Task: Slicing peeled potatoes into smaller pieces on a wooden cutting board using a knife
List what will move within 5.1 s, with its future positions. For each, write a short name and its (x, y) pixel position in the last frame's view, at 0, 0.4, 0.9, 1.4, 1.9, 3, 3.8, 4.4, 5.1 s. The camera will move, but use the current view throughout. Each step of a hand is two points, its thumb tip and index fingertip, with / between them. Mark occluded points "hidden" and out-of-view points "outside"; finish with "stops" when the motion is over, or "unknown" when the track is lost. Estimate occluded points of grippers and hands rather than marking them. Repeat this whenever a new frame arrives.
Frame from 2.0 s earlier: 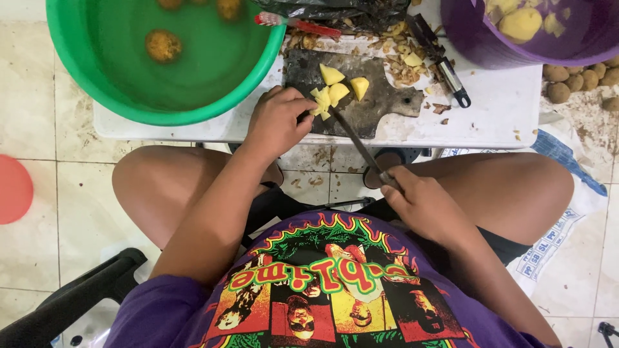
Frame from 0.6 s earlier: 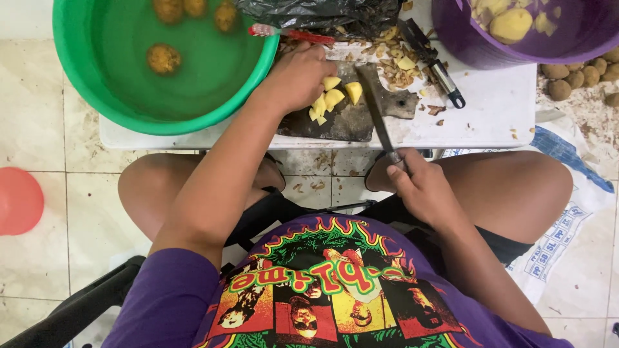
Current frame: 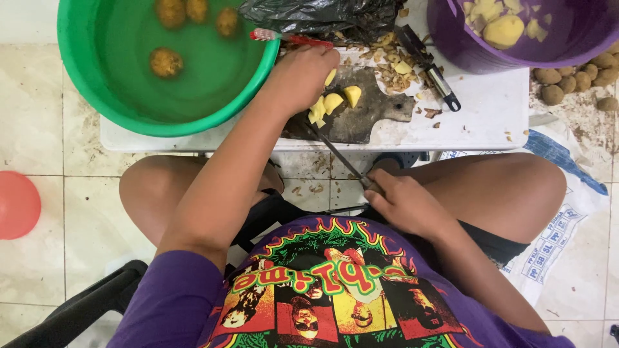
kitchen knife: (342, 159) (334, 151) (344, 135) (340, 133) (334, 136) (333, 136) (338, 146) stops
peeled potato chunk: (330, 76) (314, 98) (309, 106) (308, 114) (311, 112) stops
pile of thin potato slices: (316, 112) (316, 112) (332, 95) stops
left hand: (307, 77)/(327, 71) (316, 111)/(317, 89) (307, 112)/(309, 102) (303, 119)/(303, 111) (310, 118)/(305, 108) (313, 116)/(312, 111) stops
right hand: (366, 194)/(373, 190) (346, 177)/(350, 170) (357, 170)/(359, 162) (356, 175)/(356, 160) (353, 175)/(351, 160) (351, 178)/(351, 162) (355, 187)/(357, 171) (361, 187)/(361, 171) (356, 182)/(356, 168)

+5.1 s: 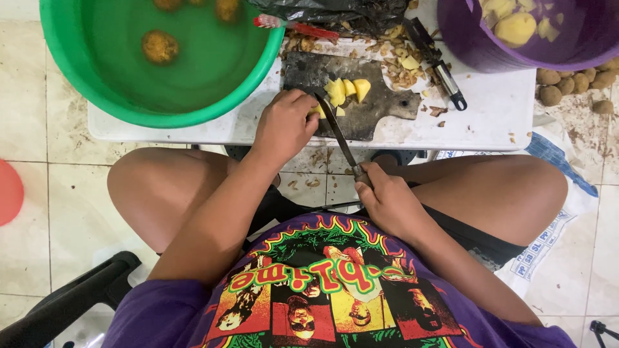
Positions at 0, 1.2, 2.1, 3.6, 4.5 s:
kitchen knife: (341, 141) (346, 148) (345, 144) (332, 133) (350, 146)
right hand: (359, 183)/(359, 167) (366, 190)/(363, 178) (366, 189)/(366, 171) (345, 173)/(349, 158) (372, 196)/(370, 179)

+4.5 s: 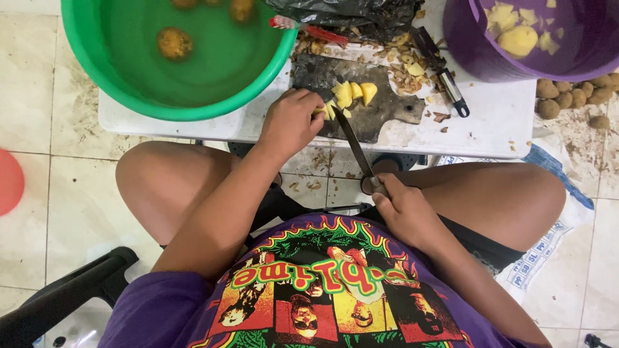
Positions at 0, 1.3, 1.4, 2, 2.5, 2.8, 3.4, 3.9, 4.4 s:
kitchen knife: (356, 147) (348, 144) (349, 145) (343, 143) (340, 139) (347, 148) (353, 143) (347, 143) (347, 142)
right hand: (376, 195)/(373, 180) (366, 190)/(366, 174) (367, 189)/(367, 173) (360, 184)/(361, 170) (353, 177)/(354, 162) (365, 193)/(367, 178) (369, 189)/(370, 172) stops

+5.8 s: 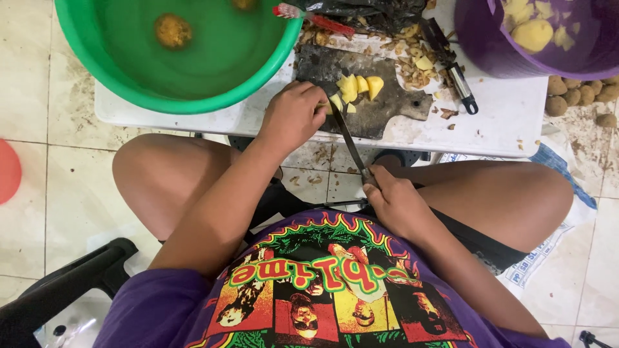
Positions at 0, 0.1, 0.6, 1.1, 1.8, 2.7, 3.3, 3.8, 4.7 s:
kitchen knife: (349, 142) (349, 143) (353, 147) (354, 140) (351, 142) (348, 142) (352, 147) (363, 149) (345, 138)
right hand: (365, 186)/(365, 170) (366, 188)/(367, 173) (369, 192)/(373, 175) (374, 192)/(374, 175) (369, 188)/(370, 171) (366, 185)/(366, 169) (370, 192)/(371, 175) (384, 198)/(383, 180) (364, 185)/(363, 168)

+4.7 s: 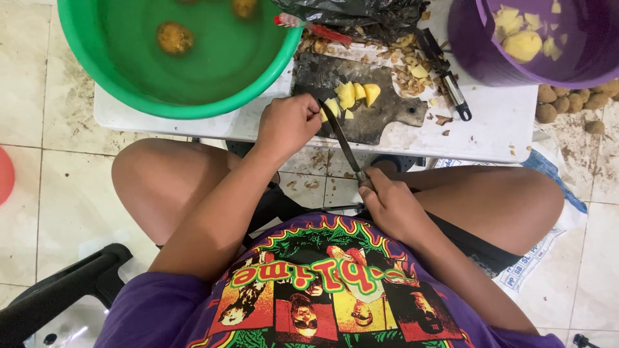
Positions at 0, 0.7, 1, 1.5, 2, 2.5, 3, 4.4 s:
right hand: (363, 189)/(361, 172) (364, 190)/(361, 180) (366, 190)/(362, 180) (356, 186)/(355, 172) stops

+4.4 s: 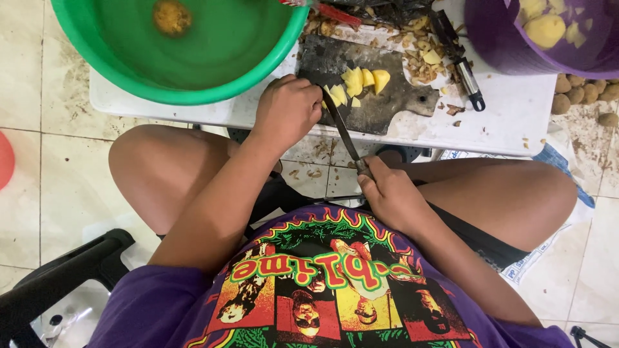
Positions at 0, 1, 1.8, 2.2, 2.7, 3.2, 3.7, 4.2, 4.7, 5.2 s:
kitchen knife: (344, 134) (362, 146) (386, 117) (389, 112) (383, 117) (348, 132) (348, 132) (346, 129) (354, 142) (362, 144)
left hand: (316, 100)/(313, 107) (317, 105)/(315, 105) (320, 107)/(328, 87) (336, 86)/(345, 51) (326, 109)/(328, 102) (321, 110)/(321, 109) (321, 106)/(319, 107) stops
right hand: (362, 175)/(361, 160) (386, 195)/(382, 180) (399, 170)/(391, 160) (401, 165)/(393, 159) (394, 168)/(388, 156) (366, 177)/(365, 161) (368, 175)/(365, 160) (362, 177)/(362, 160) (369, 183)/(372, 168) (383, 193)/(383, 176)

